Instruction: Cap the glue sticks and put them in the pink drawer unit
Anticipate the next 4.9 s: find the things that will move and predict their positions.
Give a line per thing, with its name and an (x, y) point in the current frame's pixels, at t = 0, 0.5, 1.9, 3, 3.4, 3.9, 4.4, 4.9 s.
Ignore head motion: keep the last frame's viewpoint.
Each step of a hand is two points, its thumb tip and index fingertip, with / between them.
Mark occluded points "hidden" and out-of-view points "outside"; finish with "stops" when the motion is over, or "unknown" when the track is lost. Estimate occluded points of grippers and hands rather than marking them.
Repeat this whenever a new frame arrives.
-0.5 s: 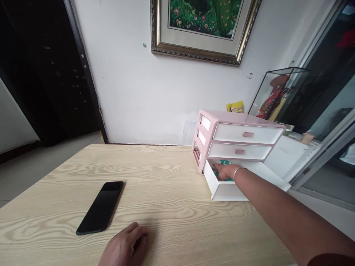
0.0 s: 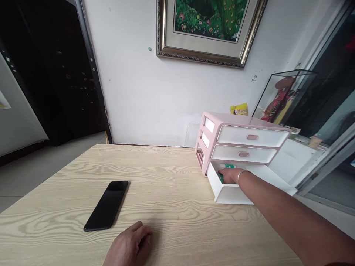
green and white glue stick: hidden hidden hidden (163, 202) (155, 208) (156, 212) (156, 212) (160, 217)
green and white glue stick: hidden hidden (223, 176) (223, 176) (223, 176) (223, 176) (211, 191) (194, 213)
left hand: (147, 236)/(152, 241) (146, 233)/(152, 241) (147, 227)/(152, 199) (149, 223)/(152, 202) (152, 225)/(154, 207) (152, 225)/(153, 210) (151, 226)/(154, 211) (146, 231)/(156, 217)
right hand: (225, 188)/(219, 179) (225, 179)/(227, 177) unknown

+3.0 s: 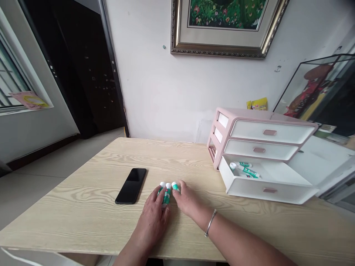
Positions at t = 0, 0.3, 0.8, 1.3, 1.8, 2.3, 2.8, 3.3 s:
green and white glue stick: (176, 189) (170, 193) (170, 196) (170, 196) (174, 201) (176, 203) (170, 208) (166, 203)
green and white glue stick: (235, 168) (235, 168) (235, 168) (223, 180) (206, 198) (187, 217) (179, 215) (182, 196)
left hand: (165, 204)/(168, 187) (168, 206)/(169, 192) (167, 207)/(168, 194) (166, 207)/(169, 195) (163, 210)/(171, 200) (164, 205)/(169, 197) stops
right hand: (174, 191)/(176, 185) (173, 196)/(168, 190) (233, 163)/(231, 162) unknown

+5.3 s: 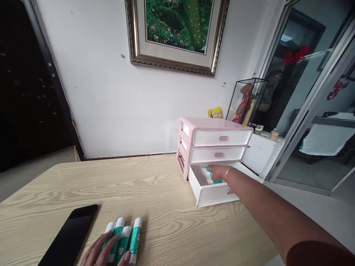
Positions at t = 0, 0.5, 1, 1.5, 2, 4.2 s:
green and white glue stick: hidden hidden (208, 172) (165, 222) (142, 239) (143, 242)
green and white glue stick: hidden hidden (212, 171) (173, 233) (156, 241) (152, 239)

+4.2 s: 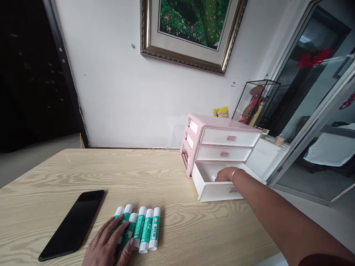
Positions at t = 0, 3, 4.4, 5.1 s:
white drawer with pink handle: (227, 186) hidden (222, 173) (222, 173)
green and white glue stick: hidden (169, 227) (176, 244) (177, 250)
white glue stick cap: hidden (169, 212) (182, 226) (181, 229)
left hand: (129, 242)/(129, 224) (132, 239)/(131, 219) (183, 251)/(178, 229) (185, 255)/(183, 249)

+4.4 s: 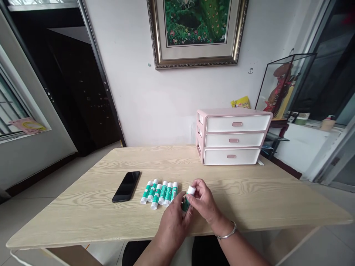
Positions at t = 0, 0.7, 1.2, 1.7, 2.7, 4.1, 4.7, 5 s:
green and white glue stick: (146, 191) (146, 191) (146, 191) (146, 191) (146, 191) (164, 191) (182, 230) (160, 221)
green and white glue stick: (187, 201) (189, 207) (187, 209) (168, 202) (139, 191) (135, 193) stops
white glue stick cap: (191, 191) (192, 194) (192, 196) (201, 188) (205, 185) hidden (203, 186) (203, 186)
white glue stick cap: (150, 183) (150, 183) (150, 183) (150, 183) (150, 183) (170, 184) (188, 212) (220, 186)
left hand: (192, 205)/(189, 194) (194, 209)/(194, 208) (194, 209)/(194, 218) unknown
right hand: (187, 195)/(192, 188) (189, 195)/(184, 192) (191, 196)/(186, 195) (201, 182)/(201, 182) (204, 185)/(203, 181) (196, 183)/(191, 183) (186, 209)/(178, 209) (218, 178)/(213, 176)

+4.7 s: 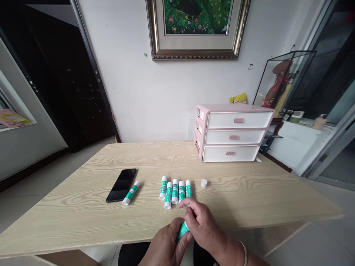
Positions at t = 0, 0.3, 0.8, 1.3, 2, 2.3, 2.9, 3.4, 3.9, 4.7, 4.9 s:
green and white glue stick: (183, 231) (158, 222) (147, 191) (143, 187) (138, 191) stops
green and white glue stick: (163, 188) (163, 188) (163, 188) (163, 188) (165, 179) (171, 177) (176, 186) (151, 190) (151, 188) (148, 191) (148, 191)
green and white glue stick: (168, 195) (168, 195) (168, 195) (168, 195) (168, 195) (168, 195) (168, 195) (168, 195) (168, 195) (173, 183) (170, 181)
white glue stick cap: (189, 212) (220, 184) (210, 178) (209, 185) (209, 185) (209, 185) (209, 185) (209, 185) (209, 185) hidden hidden
white glue stick cap: (164, 179) (164, 179) (164, 179) (164, 179) (167, 176) (175, 174) (180, 179) (208, 163) (211, 174) stops
left hand: (195, 239)/(194, 233) (163, 219)/(163, 218) (144, 194)/(145, 184) (151, 190)/(150, 184) (163, 183)/(162, 183) (172, 184)/(171, 179) (183, 194)/(184, 189) (154, 193)/(153, 190) (149, 192)/(147, 186) (171, 192)/(167, 196) (167, 192)/(166, 194)
right hand: (186, 209)/(177, 208) (219, 176)/(213, 174) (208, 175)/(208, 172) (208, 175)/(207, 178) (207, 169)/(206, 172) (188, 166)/(185, 168) (180, 181)/(175, 181) (210, 160)/(208, 162) (210, 176)/(209, 176) (186, 176)/(185, 179) (183, 177)/(183, 180)

